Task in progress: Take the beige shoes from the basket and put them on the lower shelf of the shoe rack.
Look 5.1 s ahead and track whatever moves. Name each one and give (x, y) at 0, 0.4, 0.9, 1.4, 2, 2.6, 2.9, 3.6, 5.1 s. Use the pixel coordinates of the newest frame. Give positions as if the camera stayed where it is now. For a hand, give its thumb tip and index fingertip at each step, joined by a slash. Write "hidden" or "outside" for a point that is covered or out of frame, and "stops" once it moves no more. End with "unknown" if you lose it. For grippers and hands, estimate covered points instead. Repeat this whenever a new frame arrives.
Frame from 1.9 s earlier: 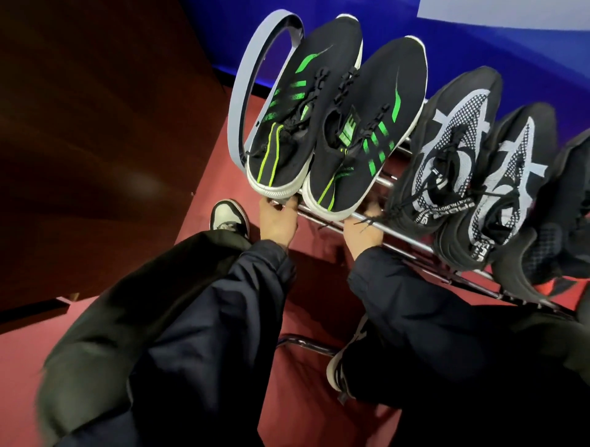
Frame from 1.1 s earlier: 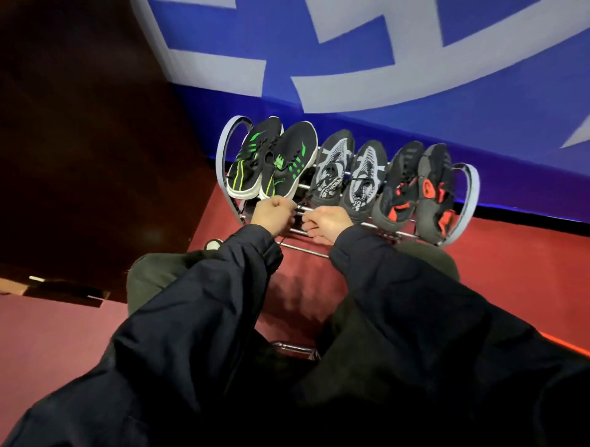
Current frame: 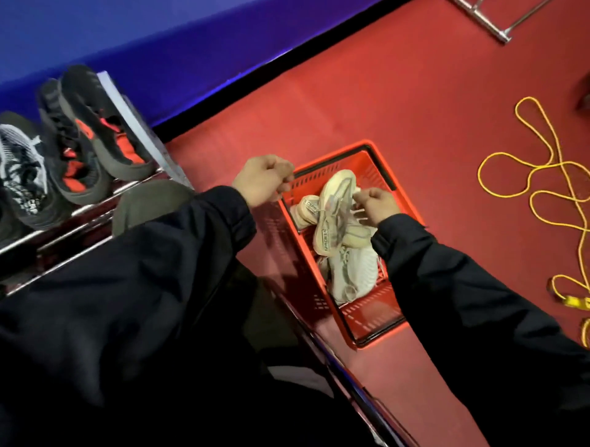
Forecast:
beige mesh sneaker: (334, 210) (340, 210) (333, 182) (300, 175) (330, 189) outside outside (19, 283) (51, 241)
beige mesh sneaker: (358, 234) (358, 234) (358, 234) (345, 224) (333, 131) outside outside outside (60, 316)
left hand: (289, 167)/(292, 172) (300, 208)/(303, 210) (322, 215)/(304, 206) (305, 216)/(305, 195) (275, 217)/(292, 209) outside outside outside outside/(7, 318)
right hand: (358, 200)/(357, 203) (331, 245)/(341, 237) (324, 229)/(325, 218) (361, 231)/(361, 234) (368, 131)/(371, 123) outside outside outside/(9, 275) (85, 238)/(92, 230)

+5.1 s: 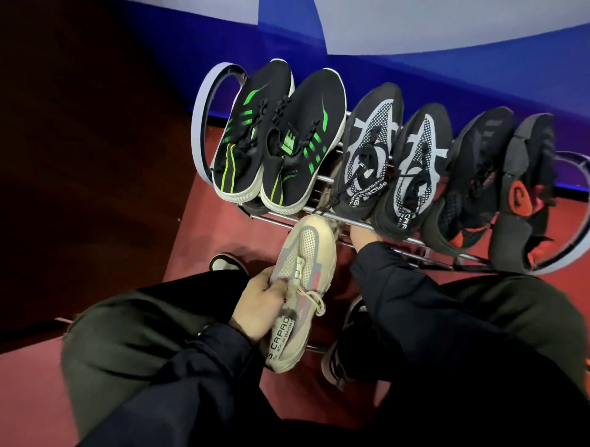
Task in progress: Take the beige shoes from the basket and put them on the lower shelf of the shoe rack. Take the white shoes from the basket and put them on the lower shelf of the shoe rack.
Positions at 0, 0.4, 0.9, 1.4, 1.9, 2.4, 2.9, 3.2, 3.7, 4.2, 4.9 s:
beige mesh sneaker: (326, 205) (327, 215) (328, 229) stops
beige mesh sneaker: (301, 288) (318, 280) (370, 245) (361, 237) stops
left hand: (280, 287)/(293, 276) (311, 288)/(315, 282) (352, 275)/(337, 263) (355, 262)/(347, 257) (417, 273)/(426, 288) outside outside outside outside outside outside
right hand: (352, 230)/(356, 222) (357, 258)/(339, 270) (387, 240)/(391, 240) (379, 235)/(381, 235) (418, 280)/(421, 298) outside outside outside outside outside unknown

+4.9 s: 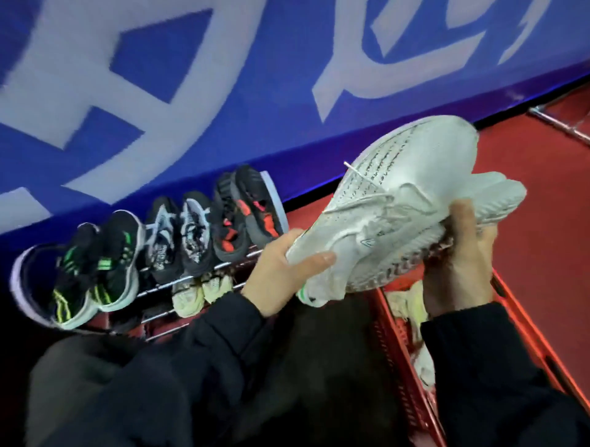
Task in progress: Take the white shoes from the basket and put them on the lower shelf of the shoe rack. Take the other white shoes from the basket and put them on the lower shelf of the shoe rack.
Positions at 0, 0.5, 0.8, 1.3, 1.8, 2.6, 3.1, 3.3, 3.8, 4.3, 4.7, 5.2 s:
white sneaker with green tag: (392, 198) (173, 304) (191, 344) (214, 305) (227, 279) (232, 282) (229, 279) (228, 278) stops
white sneaker with black print: (442, 230) (235, 271) (236, 283) (231, 311) (250, 280) (256, 272) (256, 270) (256, 269) (263, 254) stops
white sneaker with black text: (446, 302) (446, 302) (446, 302) (446, 302) (446, 302) (446, 302) (446, 302) (446, 302) (446, 302) (446, 302) (446, 302) (431, 333)
left hand: (332, 258)/(322, 253) (165, 339)/(162, 339) (178, 358)/(172, 370) (202, 313)/(207, 316) (217, 270)/(220, 273) (239, 279)/(240, 290) (233, 279)/(232, 282) (236, 282)/(237, 284) (234, 284)/(240, 281) (279, 225)/(280, 233) (406, 251)/(410, 253) (416, 276)/(420, 278)
right hand: (456, 191)/(458, 188) (246, 190)/(244, 216) (242, 220)/(249, 241) (229, 272)/(248, 299) (257, 287)/(272, 266) (254, 267)/(269, 272) (263, 270)/(266, 267) (261, 266)/(263, 268) (263, 277)/(264, 279) (285, 230)/(282, 229) (461, 270)/(459, 267) (436, 358)/(438, 351)

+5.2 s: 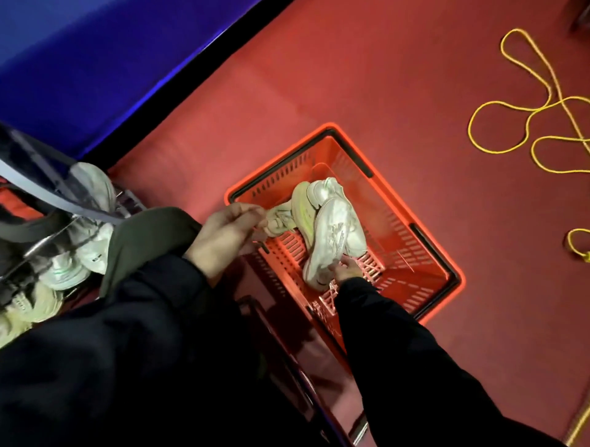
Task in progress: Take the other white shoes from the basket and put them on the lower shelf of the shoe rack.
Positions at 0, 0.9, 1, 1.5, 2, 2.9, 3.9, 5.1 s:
white sneaker with black text: (328, 241) (283, 217) (279, 220) (291, 212) (338, 177) outside outside outside
white sneaker with green tag: (337, 205) (337, 205) (337, 205) (341, 210) (267, 172) outside outside (9, 444)
left hand: (264, 211)/(269, 212) (295, 243)/(291, 233) (291, 237)/(286, 227) (294, 232)/(291, 217) (318, 211)/(311, 194) outside outside outside
right hand: (332, 268)/(334, 259) (304, 236)/(284, 253) (336, 219)/(317, 227) (351, 232)/(346, 235) (355, 184)/(349, 174) outside outside outside

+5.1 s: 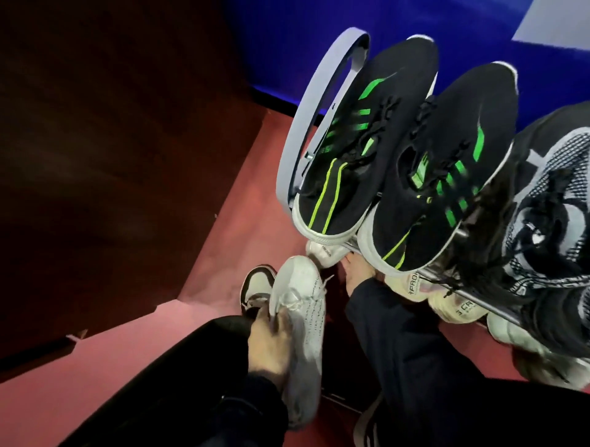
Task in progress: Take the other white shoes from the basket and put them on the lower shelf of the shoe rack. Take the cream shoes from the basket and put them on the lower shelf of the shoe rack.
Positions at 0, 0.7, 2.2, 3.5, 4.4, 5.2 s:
white sneaker with black text: (327, 253) (312, 241) stops
white sneaker with green tag: (301, 332) (307, 315) (340, 256) stops
left hand: (283, 307)/(283, 308) (292, 302)/(289, 310) (367, 351)/(369, 363) outside outside outside
right hand: (344, 253)/(338, 254) (322, 325)/(323, 317) (385, 357)/(384, 362) outside outside outside

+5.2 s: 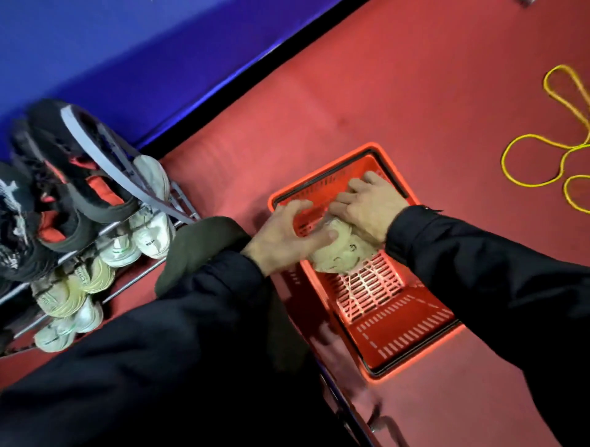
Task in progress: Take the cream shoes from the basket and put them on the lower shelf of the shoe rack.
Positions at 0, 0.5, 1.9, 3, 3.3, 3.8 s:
cream sneaker with black badge: (348, 249) (182, 257) outside outside outside outside
cream lace-up sneaker: (324, 241) (86, 258) outside outside outside outside
left hand: (341, 236)/(317, 209) (203, 233)/(165, 130) outside outside outside outside
right hand: (348, 222)/(341, 214) (177, 143)/(150, 123) outside outside outside/(3, 296) (57, 308)/(68, 312)

